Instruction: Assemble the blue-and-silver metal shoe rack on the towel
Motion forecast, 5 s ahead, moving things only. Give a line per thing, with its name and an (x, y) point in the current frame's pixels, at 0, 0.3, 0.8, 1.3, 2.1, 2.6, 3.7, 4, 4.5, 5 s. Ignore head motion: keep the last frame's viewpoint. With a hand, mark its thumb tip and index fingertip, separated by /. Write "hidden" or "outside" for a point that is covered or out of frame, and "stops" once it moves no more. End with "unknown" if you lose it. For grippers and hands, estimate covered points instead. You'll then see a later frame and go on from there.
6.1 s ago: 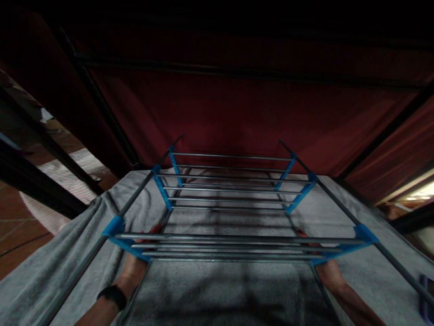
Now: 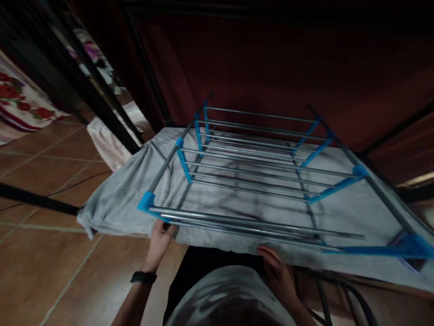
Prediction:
blue-and-silver metal shoe rack: (252, 181) (242, 176) (245, 176) (249, 179) (254, 180) (256, 176) (260, 178) (262, 176) stops
right hand: (267, 262)/(257, 255) (246, 251)/(238, 238) (230, 235)/(227, 232) (249, 257)/(239, 250) (278, 246)/(268, 235) (305, 236)/(302, 233) (349, 247)/(335, 247) (361, 252)/(363, 244) (359, 245)/(351, 247) (358, 246)/(352, 250)

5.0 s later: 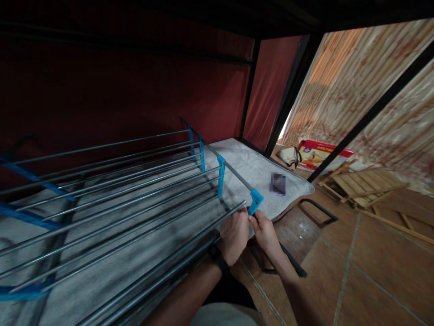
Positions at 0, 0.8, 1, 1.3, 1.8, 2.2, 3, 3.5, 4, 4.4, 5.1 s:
blue-and-silver metal shoe rack: (155, 216) (152, 218) (151, 218) (150, 222) (136, 229) (140, 227) (145, 224) (145, 225) (144, 225) (144, 227) (141, 229)
left hand: (244, 217)/(246, 217) (245, 219)/(248, 213) (244, 220)/(247, 214) (242, 221)/(246, 214) (243, 240)/(247, 222) (237, 216)/(240, 211) (252, 211)/(249, 210) (250, 212)/(249, 213) (247, 210)/(248, 213) (249, 210)/(249, 215) (246, 212)/(247, 211)
right hand: (250, 217)/(249, 222) (249, 220)/(245, 218) (248, 222)/(244, 220) (247, 224)/(243, 218) (250, 222)/(250, 208) (250, 211)/(250, 198) (251, 212)/(248, 203) stops

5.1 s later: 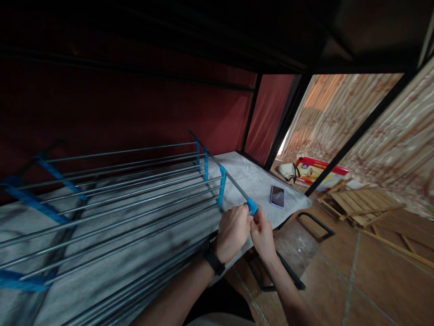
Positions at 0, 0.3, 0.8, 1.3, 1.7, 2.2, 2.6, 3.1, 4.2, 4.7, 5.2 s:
blue-and-silver metal shoe rack: (157, 222) (156, 224) (152, 224) (135, 230) (136, 225) (148, 220) (149, 217) (147, 217) (145, 224) stops
left hand: (247, 216)/(249, 215) (247, 216)/(249, 215) (249, 217)/(248, 216) (243, 225)/(243, 217) (191, 234)/(195, 215) (214, 185)/(214, 184) (214, 180)/(217, 181) (214, 181)/(218, 182) (201, 190)/(196, 188) (197, 190)/(195, 195) (199, 189)/(195, 195)
right hand: (250, 220)/(248, 208) (250, 220)/(247, 210) (248, 220)/(247, 209) (247, 221)/(249, 206) (260, 209)/(254, 196) (221, 171)/(218, 173) (220, 171)/(219, 174) (220, 170)/(219, 173) (225, 174)/(223, 177) stops

